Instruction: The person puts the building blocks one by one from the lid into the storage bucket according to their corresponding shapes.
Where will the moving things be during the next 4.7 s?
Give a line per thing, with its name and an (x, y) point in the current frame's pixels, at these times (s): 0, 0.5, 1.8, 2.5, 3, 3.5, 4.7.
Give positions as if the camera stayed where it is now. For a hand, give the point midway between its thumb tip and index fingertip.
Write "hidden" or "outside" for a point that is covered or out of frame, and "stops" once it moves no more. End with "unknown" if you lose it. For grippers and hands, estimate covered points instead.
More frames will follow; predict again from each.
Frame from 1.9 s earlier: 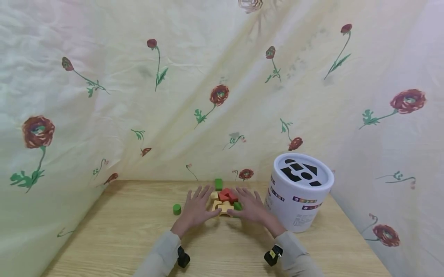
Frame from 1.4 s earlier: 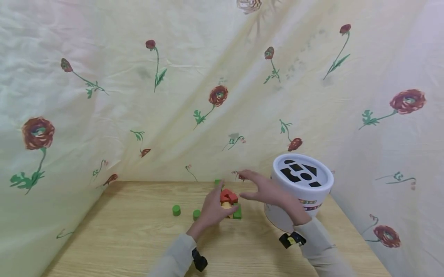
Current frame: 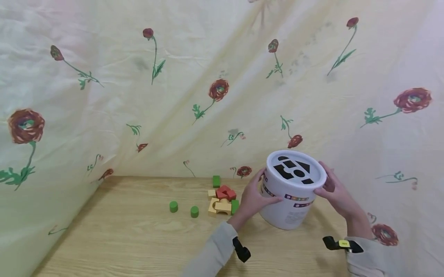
white shape-sorter bucket with lid: (291, 190) (276, 187) (271, 186) stops
yellow arch block: (223, 207) (223, 207) (223, 207) (224, 207) (224, 213) (226, 218) (229, 194)
left hand: (281, 181) (267, 177) (234, 193) (232, 208) (232, 213) (235, 220) (239, 194)
right hand: (323, 175) (307, 171) (300, 166) stops

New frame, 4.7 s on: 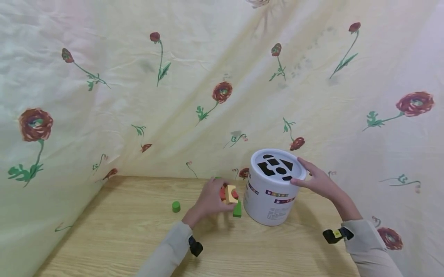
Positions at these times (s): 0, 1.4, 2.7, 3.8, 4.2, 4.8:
yellow arch block: (231, 194) (263, 161) (266, 165) hidden hidden hidden
left hand: (241, 194) (272, 162) (274, 164) (247, 169) (235, 184) (226, 205)

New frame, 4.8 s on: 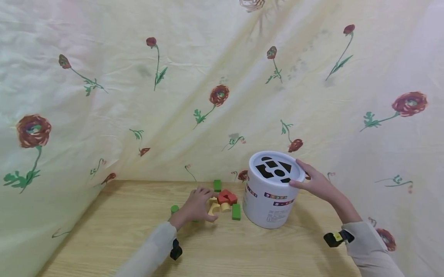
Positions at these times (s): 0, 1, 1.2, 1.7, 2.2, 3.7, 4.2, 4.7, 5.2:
yellow arch block: (213, 209) (212, 210) (212, 210) (213, 211) (214, 211) (227, 176) (241, 167) (249, 166) (256, 164)
left hand: (225, 207) (224, 213) (224, 213) (223, 212) (224, 212) (237, 179) (250, 169) (258, 167) (265, 165)

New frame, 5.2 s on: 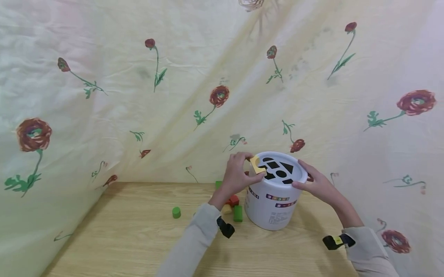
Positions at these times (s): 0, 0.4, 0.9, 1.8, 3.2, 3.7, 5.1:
left hand: (267, 166) (269, 165) (272, 165) (274, 167) (257, 166) (245, 178) (194, 204)

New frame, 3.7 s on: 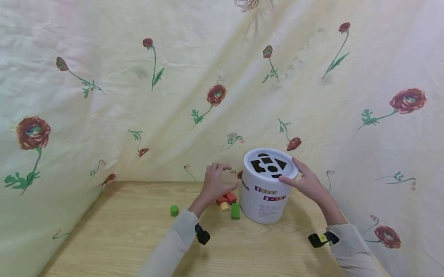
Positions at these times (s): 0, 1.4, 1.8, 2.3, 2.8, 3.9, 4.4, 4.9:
green cylinder block: (174, 210) (174, 210) (174, 210) (174, 209) (175, 209) (207, 177) (235, 165) (257, 160)
left hand: (242, 176) (192, 202) (183, 208) (181, 212) (182, 210) (214, 179) (242, 166) (263, 161)

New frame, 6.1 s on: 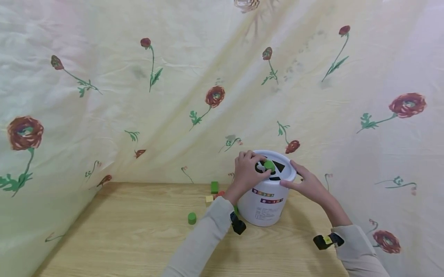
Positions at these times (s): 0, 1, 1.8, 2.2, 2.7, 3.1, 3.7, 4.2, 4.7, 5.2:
green cylinder block: (192, 219) (192, 219) (192, 219) (192, 219) (192, 219) (191, 215) (192, 214) (195, 210) (207, 201) (227, 178)
left hand: (275, 165) (272, 165) (222, 183) (208, 200) (203, 213) (200, 217) (201, 218) (205, 213) (217, 203) (237, 178)

